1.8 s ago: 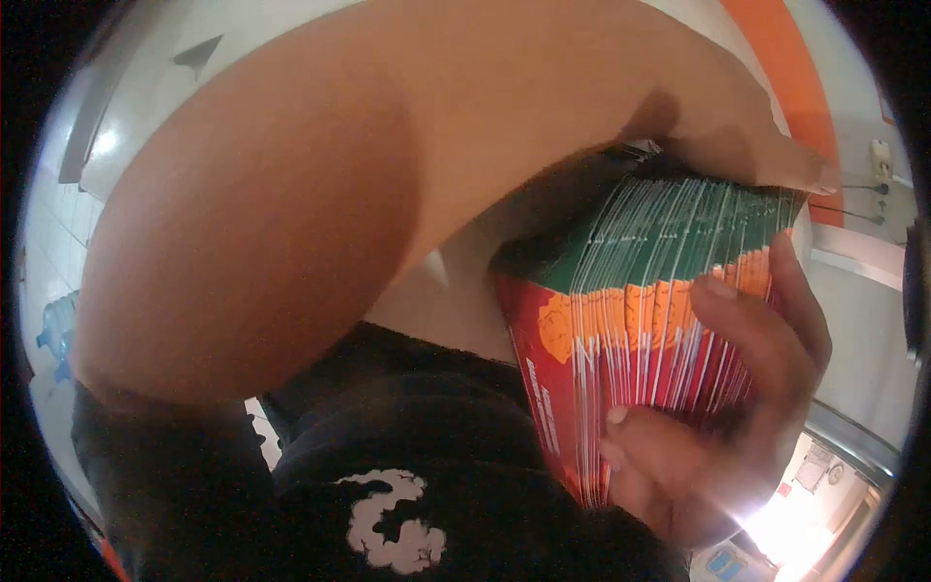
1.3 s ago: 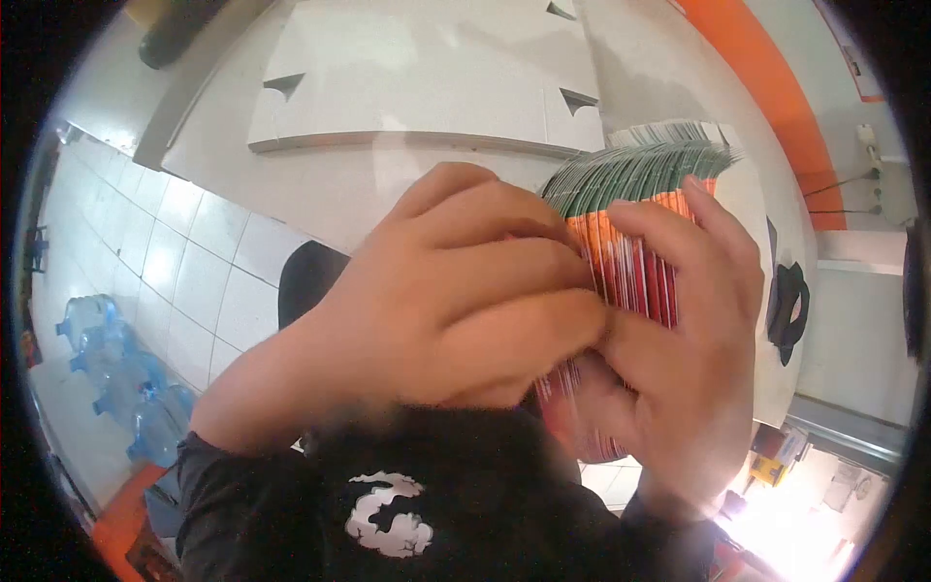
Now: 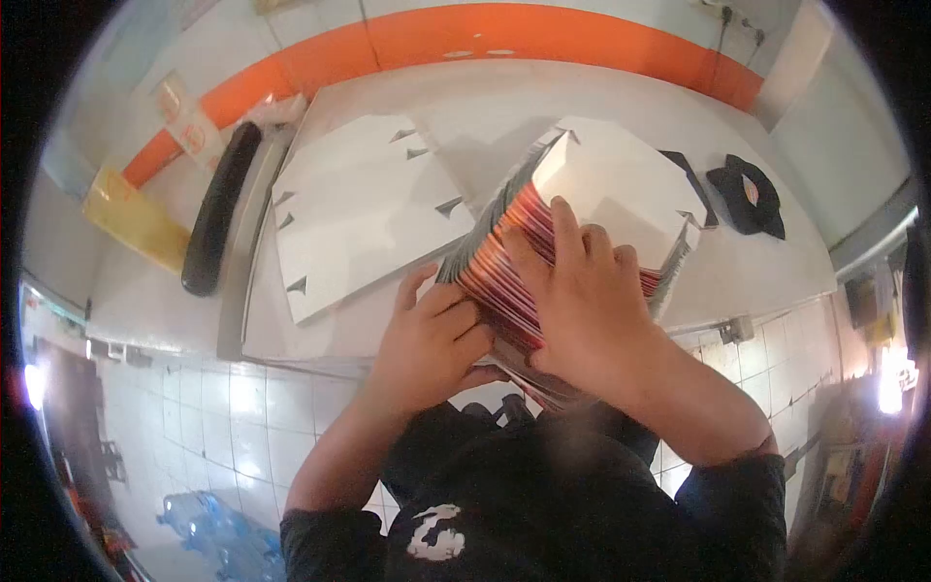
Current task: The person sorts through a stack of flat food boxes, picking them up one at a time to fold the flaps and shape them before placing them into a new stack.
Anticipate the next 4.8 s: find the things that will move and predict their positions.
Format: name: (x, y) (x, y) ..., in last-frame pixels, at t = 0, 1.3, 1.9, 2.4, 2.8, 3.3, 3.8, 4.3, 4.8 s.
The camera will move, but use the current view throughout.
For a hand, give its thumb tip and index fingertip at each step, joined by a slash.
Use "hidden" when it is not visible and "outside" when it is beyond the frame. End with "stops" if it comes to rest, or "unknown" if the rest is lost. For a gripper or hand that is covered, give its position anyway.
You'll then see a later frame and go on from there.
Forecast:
thick stack of folded red and green boxes: (589, 233) (711, 98) (855, 210) (809, 238) (807, 247) stops
short stack of folded red and green boxes: (487, 298) (600, 347) (605, 277) (588, 282) (604, 195) (610, 164) stops
left hand: (497, 373)/(480, 346) (696, 251)/(671, 161) (815, 307)/(837, 250) (517, 362)/(538, 319) (571, 267)/(572, 262) (452, 276)/(439, 209) (314, 324)/(299, 293) (322, 314)/(310, 287) (316, 313)/(299, 294)
right hand: (549, 329)/(527, 227) (786, 282)/(818, 65) (844, 256)/(882, 205) (793, 253)/(818, 223) (684, 256)/(693, 196) (693, 177)/(696, 182) (469, 256)/(454, 215) (477, 241)/(467, 208) (495, 219)/(485, 194)

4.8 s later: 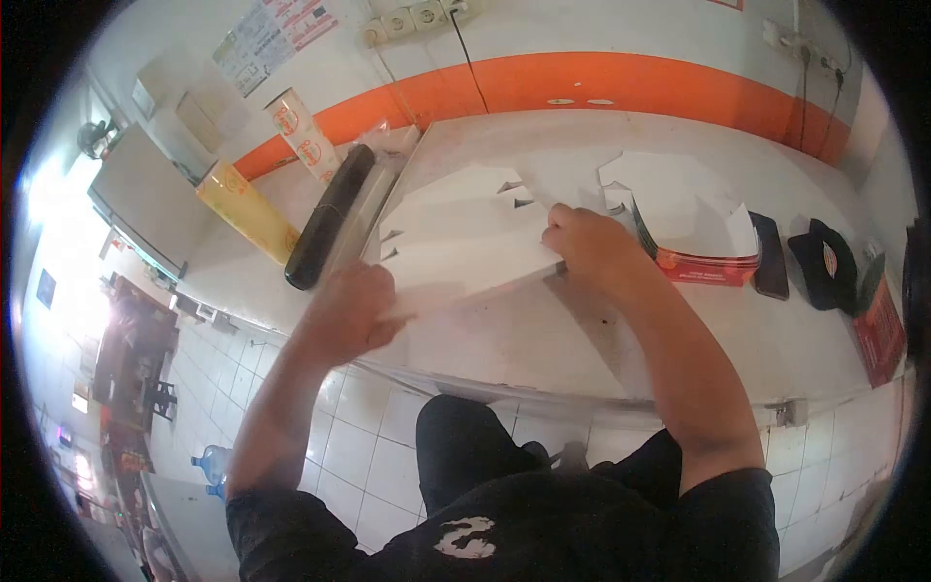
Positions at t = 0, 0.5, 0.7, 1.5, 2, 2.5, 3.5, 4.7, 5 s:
large stack of flat white box blanks: (465, 240) (469, 294) (474, 292) (469, 292) (468, 293) (468, 295) (438, 215) stops
thin bundle of flat box blanks: hidden hidden hidden hidden hidden hidden (448, 291) (456, 272) (422, 275)
left hand: (396, 327)/(385, 308) (420, 406)/(410, 373) (419, 405)/(409, 374) (409, 387)/(394, 367) (413, 398)/(400, 370) (414, 403)/(404, 370) (403, 381)/(385, 359) (466, 319)/(450, 267) (406, 355)/(399, 345)
right hand: (568, 273)/(562, 248) (587, 355)/(576, 324) (584, 351)/(576, 322) (580, 351)/(573, 314) (518, 360)/(512, 335) (517, 378)/(511, 342) (505, 369)/(502, 339) (503, 299)/(495, 255) (502, 304)/(494, 288)

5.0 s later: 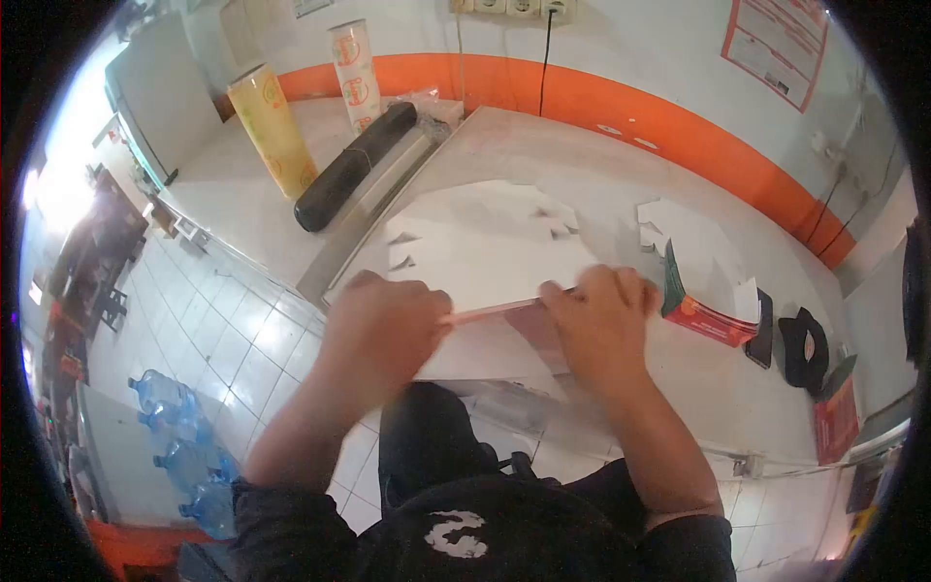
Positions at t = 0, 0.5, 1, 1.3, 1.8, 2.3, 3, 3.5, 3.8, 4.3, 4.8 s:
thin bundle of flat box blanks: (487, 255) (480, 303) (474, 302) (456, 255) (496, 226) (488, 305) (496, 292) (508, 288) (510, 284) (504, 285) (540, 141)
left hand: (446, 334)/(440, 321) (507, 411)/(524, 352) (365, 314)/(337, 292) (309, 293)/(314, 273) (357, 287)/(342, 247) (419, 324)/(391, 278) (507, 378)/(508, 363) (519, 344)/(507, 338) (520, 337)/(504, 324) (534, 341)/(532, 312) (338, 127)/(358, 94)
right hand: (558, 307)/(554, 289) (580, 297)/(578, 270) (576, 330)/(588, 300) (587, 320)/(597, 276) (616, 301)/(638, 266) (578, 352)/(594, 312) (571, 369)/(565, 367) (579, 357)/(570, 342) (572, 353)/(572, 325) (578, 337)/(596, 292) (682, 239)/(687, 190)

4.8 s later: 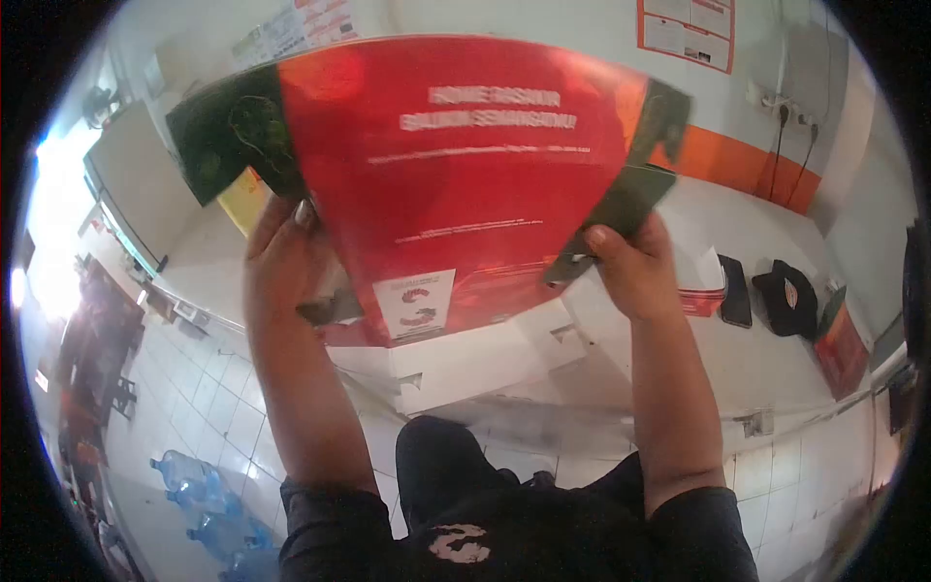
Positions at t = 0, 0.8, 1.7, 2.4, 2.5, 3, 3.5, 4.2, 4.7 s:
thin bundle of flat box blanks: (451, 189) (487, 330) (487, 320) (469, 331) (473, 331) (468, 337) (466, 335) (467, 337) (466, 313)
left hand: (303, 209)/(313, 180) (470, 421)/(465, 392) (443, 406)/(442, 358) (448, 427)/(439, 383) (450, 429)/(441, 390) (443, 422)/(439, 399) (444, 409)/(438, 402) (447, 408)/(438, 408) (464, 376)/(452, 342)
right hand: (585, 233)/(589, 190) (504, 389)/(508, 386) (497, 376)/(493, 367) (487, 392)/(475, 380) (489, 390)/(480, 379) (487, 393)/(476, 374) (469, 401)/(465, 376) (467, 383)/(477, 359) (487, 358)/(477, 342)

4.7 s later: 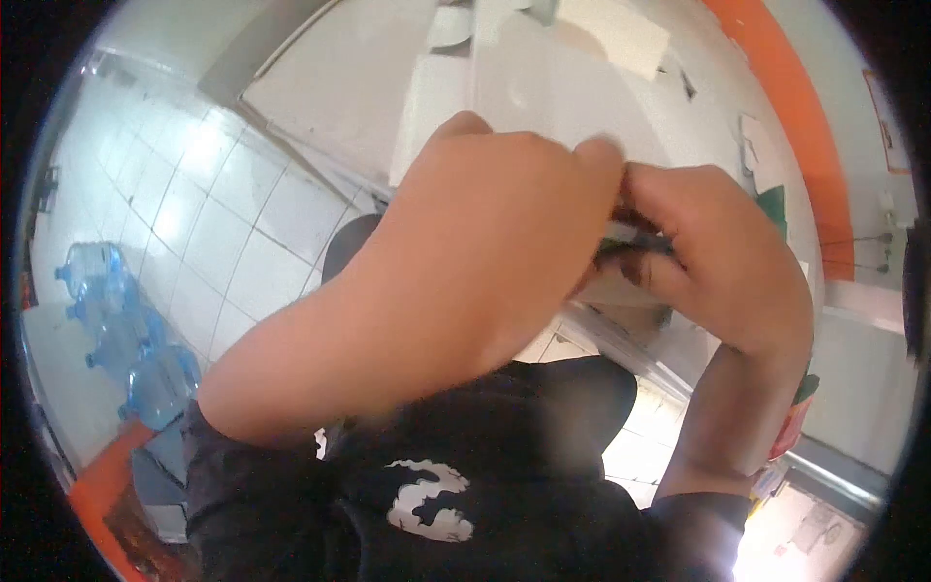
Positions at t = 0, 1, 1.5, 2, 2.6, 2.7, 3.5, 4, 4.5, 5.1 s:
thin bundle of flat box blanks: (596, 124) (619, 146) (671, 129) (639, 146) (717, 129) (667, 96) (751, 115) stops
left hand: (570, 266)/(584, 181) (557, 243)/(535, 139) (470, 333)/(521, 263) (497, 318)/(527, 219) (535, 134)/(603, 84) (528, 138)/(594, 80) (838, 102)/(837, 88) unknown
right hand: (629, 251)/(628, 211) (666, 254)/(669, 203) (762, 241)/(755, 245) (719, 199)/(713, 186) (793, 235)/(806, 195) (779, 268)/(790, 234) (836, 166)/(856, 133) unknown

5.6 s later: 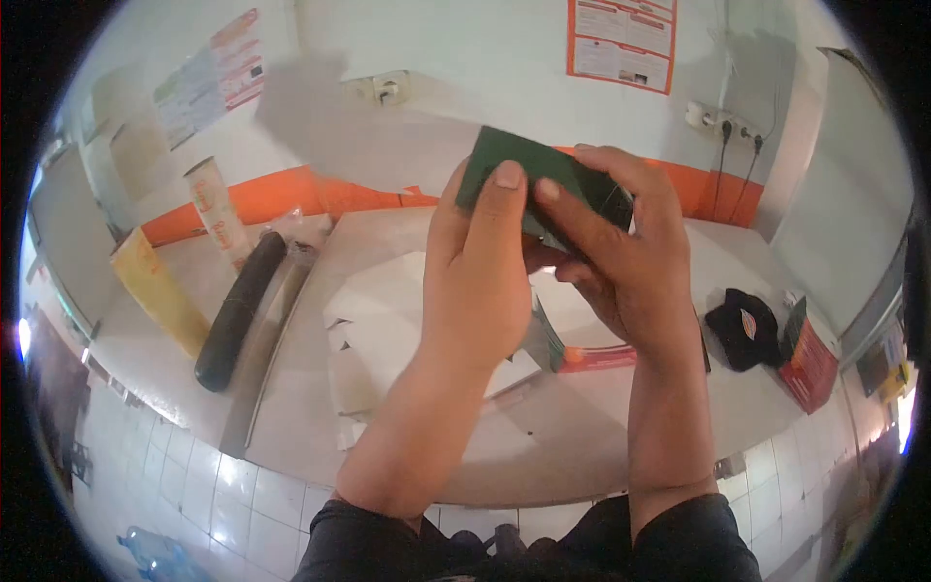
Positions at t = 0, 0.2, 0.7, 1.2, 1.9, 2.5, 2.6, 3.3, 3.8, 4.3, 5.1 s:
short stack of folded red and green boxes: (579, 327) (579, 327) (579, 327) (609, 336) (616, 324) stops
single red and green food box: (502, 175) (578, 170) (590, 311) (609, 320) (617, 315) stops
single red and green food box: hidden hidden hidden hidden (443, 336) (581, 191) (551, 268) (575, 243) (510, 179) (512, 187) (547, 160)
left hand: (505, 155)/(539, 163) (625, 290)/(612, 257) (571, 366)/(573, 345) (562, 359)/(565, 317) (413, 365)/(418, 350) (455, 199)/(368, 87) (476, 235)/(448, 144) (522, 247)/(511, 221) (541, 283)/(545, 264) (445, 154)/(481, 151) (617, 284)/(613, 251)
right hand: (565, 240)/(549, 182) (681, 218)/(677, 191) (643, 353)/(640, 327) (656, 366)/(641, 326) (628, 328)/(632, 236) (629, 259)/(631, 216) (632, 260)/(640, 205) (604, 270)/(654, 221) (746, 175)/(710, 123) (618, 234)/(614, 178) (656, 229)/(657, 186)

